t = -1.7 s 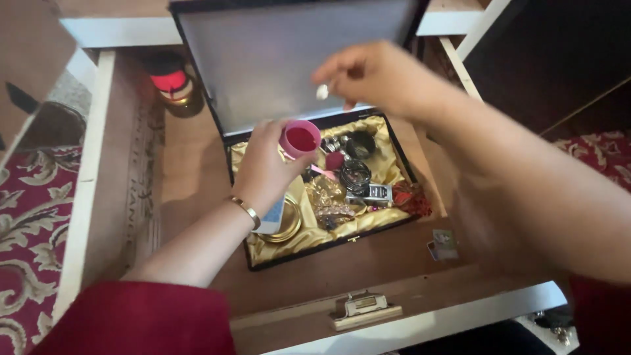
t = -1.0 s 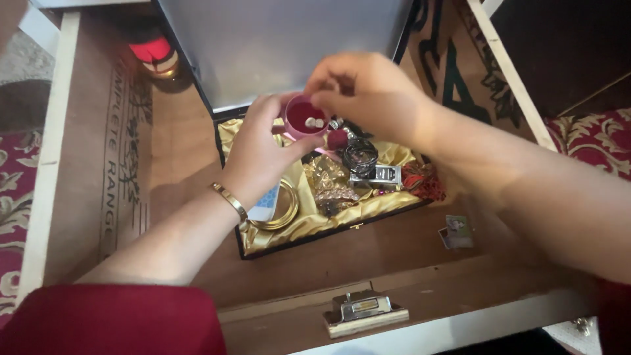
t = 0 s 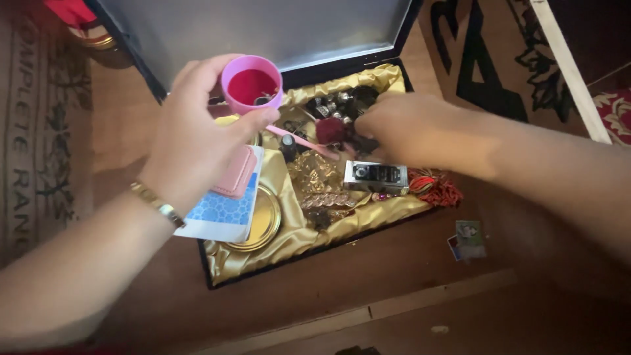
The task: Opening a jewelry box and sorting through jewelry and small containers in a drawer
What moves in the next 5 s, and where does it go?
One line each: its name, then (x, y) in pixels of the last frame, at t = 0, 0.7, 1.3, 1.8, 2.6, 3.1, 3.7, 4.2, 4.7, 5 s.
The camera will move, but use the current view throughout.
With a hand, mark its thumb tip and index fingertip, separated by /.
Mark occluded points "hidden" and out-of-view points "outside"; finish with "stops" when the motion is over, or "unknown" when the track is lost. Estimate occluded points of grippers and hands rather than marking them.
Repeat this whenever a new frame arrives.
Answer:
pink round container with red lining: (251, 86) (257, 123) (243, 118) (238, 118) (243, 120) stops
small white and silver jewelry piece: (262, 100) (267, 135) (254, 128) (249, 128) (253, 130) stops
small black and silver carton: (376, 176) (376, 176) (384, 138) hidden hidden hidden (382, 180) stops
gold filigree ornament: (317, 174) (317, 174) (317, 174) (317, 174) (317, 174) (317, 174) (317, 174) (317, 174) (323, 168) (336, 170)
rose-gold hair clip: (328, 200) (328, 200) (328, 200) (328, 200) (345, 188) (349, 195) (343, 196) stops
small dark bottle: (289, 147) (289, 147) (289, 147) (289, 147) (289, 147) (289, 147) (292, 154) (350, 164) stops
left hand: (279, 113)/(254, 67) (280, 151)/(260, 106) (268, 142)/(248, 104) stops
right hand: (376, 152)/(383, 150) (369, 151)/(387, 142) (371, 135)/(361, 128) (339, 198)/(337, 198) (354, 164)/(359, 168) (351, 182)/(334, 192) (312, 158)/(296, 151) (343, 151)/(347, 155) (336, 169)/(354, 181) (338, 162)/(369, 173)

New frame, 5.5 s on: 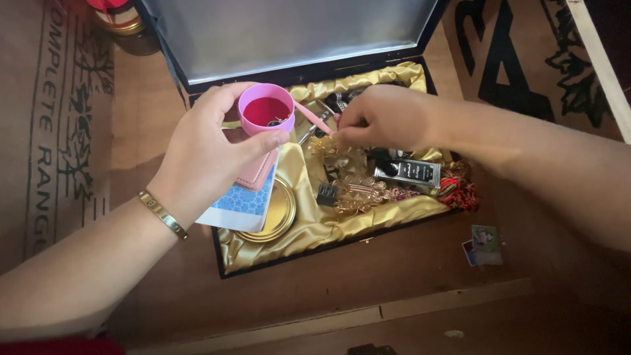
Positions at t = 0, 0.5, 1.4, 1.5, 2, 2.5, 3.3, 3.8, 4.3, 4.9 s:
pink round container with red lining: (266, 110) (267, 110) (270, 110) (271, 109) (269, 108) (272, 111) (277, 59) (145, 68) (165, 79) (183, 77)
small white and silver jewelry piece: (275, 121) (276, 121) (278, 121) (280, 120) (278, 119) (280, 121) (287, 78) hidden hidden (198, 91)
small black and silver carton: (408, 172) (408, 172) (392, 142) (395, 139) (410, 170) (406, 174) (407, 182) stops
small pink rectangular case: (256, 172) (256, 172) (256, 172) (256, 172) (256, 172) (256, 172) (256, 172) (258, 157) (358, 152) (349, 153)
blue and white booklet: (240, 200) (240, 200) (240, 200) (240, 200) (240, 200) (240, 200) (240, 200) (240, 200) (240, 200) (223, 189)
left hand: (286, 133)/(272, 97) (289, 134)/(272, 97) (288, 133)/(275, 96) (289, 131)/(276, 95) (290, 128)/(277, 98) (292, 130)/(281, 97) (308, 103)/(288, 37) (187, 101)/(163, 49) (202, 110)/(184, 58) (217, 110)/(191, 53)
right hand: (336, 140)/(349, 161) (330, 141)/(337, 157) (419, 140)/(386, 112) (424, 140)/(390, 111) (437, 173)/(403, 160) (438, 204)/(432, 171) (352, 138)/(343, 141) (253, 184)/(236, 113) (360, 175)/(345, 124) (261, 149)/(277, 138)

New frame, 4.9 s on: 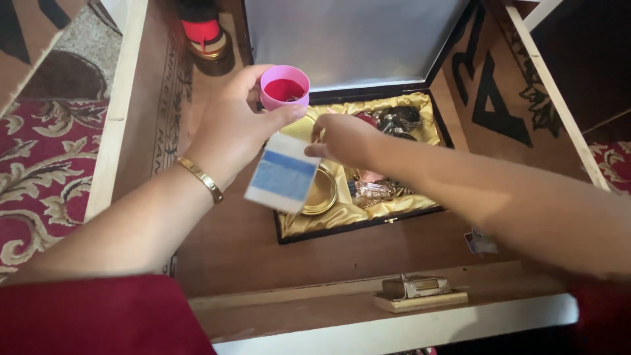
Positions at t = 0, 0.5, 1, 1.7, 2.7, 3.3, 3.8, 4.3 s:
pink round container with red lining: (285, 89) (280, 85) (276, 55) (273, 64) (274, 64) (257, 46) (296, 10) (284, 28)
small white and silver jewelry piece: (292, 99) (288, 94) (285, 67) (283, 74) (284, 74) hidden hidden (274, 38)
blue and white booklet: (284, 174) (239, 196) (254, 191) (412, 137) stops
glass jar of jewelry: hidden hidden hidden (298, 133) (298, 133) (321, 118) (346, 59) (338, 101)
gold jar lid: (301, 128) (301, 128) (301, 128) (301, 128) (301, 128) (333, 89) (385, 3) (369, 66)
left hand: (308, 108)/(287, 76) (302, 107)/(281, 71) (300, 80)/(273, 40) (296, 86)/(275, 51) (296, 86)/(273, 49) (278, 48)/(262, 33) outside/(299, 7) (322, 38)/(275, 16)
right hand: (307, 151)/(315, 145) (263, 157)/(285, 143) (244, 143)/(231, 140) (323, 171)/(323, 153) (295, 159)/(306, 141) (317, 121)/(312, 83) (322, 44)/(356, 10) (318, 89)/(349, 54)

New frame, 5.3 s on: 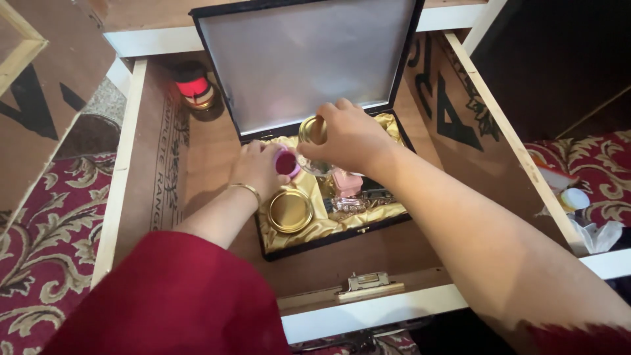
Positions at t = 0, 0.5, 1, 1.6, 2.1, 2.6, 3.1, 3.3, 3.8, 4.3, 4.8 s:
glass jar of jewelry: (314, 153) (288, 155) (282, 151) hidden hidden (268, 154) (308, 159) (313, 163) (321, 172) (318, 172) (288, 148)
gold jar lid: (315, 131) (288, 135) (282, 137) (276, 129) (278, 133) (269, 143) (327, 93) (322, 98) (318, 108) (286, 130) (277, 132)
small pink and purple tube: hidden hidden hidden hidden hidden hidden (315, 150) (318, 154) (322, 160) (318, 161) (325, 122)
left hand: (289, 180)/(277, 149) (324, 184)/(293, 125) (304, 169)/(289, 133) (310, 161)/(280, 128) (316, 169)/(280, 125) (308, 188)/(282, 118) (318, 201)/(307, 123) (324, 203)/(314, 127) (328, 207)/(322, 135) (328, 206)/(317, 136) (313, 176)/(278, 114)
right hand: (295, 152)/(322, 124) (271, 156)/(289, 119) (268, 162)/(265, 115) (263, 143)/(270, 105) (261, 150)/(277, 113) (257, 162)/(246, 117) (346, 53)/(304, 76) (338, 58)/(304, 81) (325, 67)/(311, 92) (298, 107)/(304, 136) (291, 162)/(283, 139)

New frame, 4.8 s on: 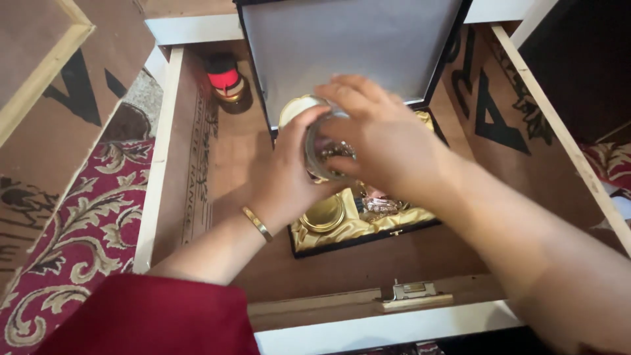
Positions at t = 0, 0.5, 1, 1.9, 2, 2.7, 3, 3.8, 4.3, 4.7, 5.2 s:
glass jar of jewelry: (332, 148) (346, 154) (346, 157) (356, 168) (357, 169) (356, 173) (355, 172) (355, 166) (340, 158) (282, 107) (319, 125)
small pink and purple tube: (380, 123) (395, 73) (396, 90) (397, 121) (401, 118) (406, 108) (407, 105) (408, 101) (366, 126) hidden hidden
gold and pearl earring: hidden hidden hidden (357, 142) (359, 142) (364, 136) (366, 133) (368, 127) hidden hidden hidden
left hand: (358, 179)/(326, 111) (362, 189)/(337, 118) (367, 188)/(340, 121) (373, 201)/(351, 130) (374, 203)/(353, 133) (371, 204)/(353, 136) (372, 199)/(352, 133) (372, 203)/(348, 129) (363, 193)/(327, 124) (316, 136)/(255, 81) (344, 162)/(296, 85)
right hand: (335, 163)/(328, 138) (384, 84)/(374, 92) (370, 171)/(366, 166) (363, 146)/(360, 142) (367, 144)/(363, 139) (373, 133)/(371, 129) (375, 129)/(369, 125) (374, 125)/(370, 118) (344, 141)/(334, 130) (328, 156)/(329, 151) (325, 172)/(321, 152)

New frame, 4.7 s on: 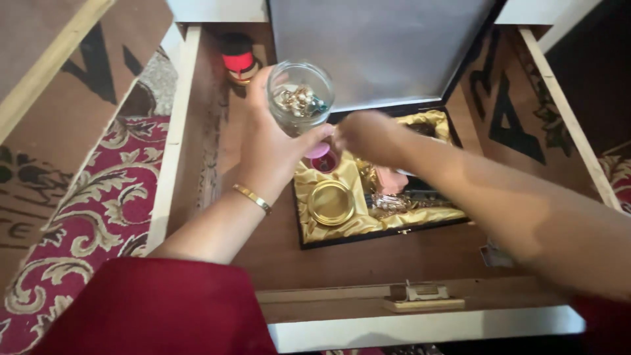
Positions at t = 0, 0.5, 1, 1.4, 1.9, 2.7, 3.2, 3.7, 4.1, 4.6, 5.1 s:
glass jar of jewelry: (300, 97) (339, 120) (344, 139) (347, 148) (347, 150) (336, 134) (299, 103) (314, 105) (323, 115) (326, 119) (326, 124)
small pink and purple tube: hidden hidden hidden hidden hidden (375, 92) hidden hidden hidden hidden (359, 95)
left hand: (333, 130)/(273, 68) (361, 160)/(320, 76) (363, 175)/(336, 94) (360, 179)/(341, 102) (361, 178)/(345, 104) (356, 173)/(318, 102) (330, 136)/(275, 75) (336, 142)/(290, 73) (341, 150)/(303, 78) (341, 149)/(311, 81) (344, 152)/(309, 85)
right hand: (340, 150)/(341, 145) (331, 165)/(329, 144) (335, 166)/(335, 152) (344, 152)/(343, 142) (347, 121)/(343, 120) (340, 108)/(340, 111) (318, 150)/(327, 165) (334, 150)/(339, 155) (346, 129)/(355, 135) (344, 107)/(353, 111) (335, 114)/(339, 112)

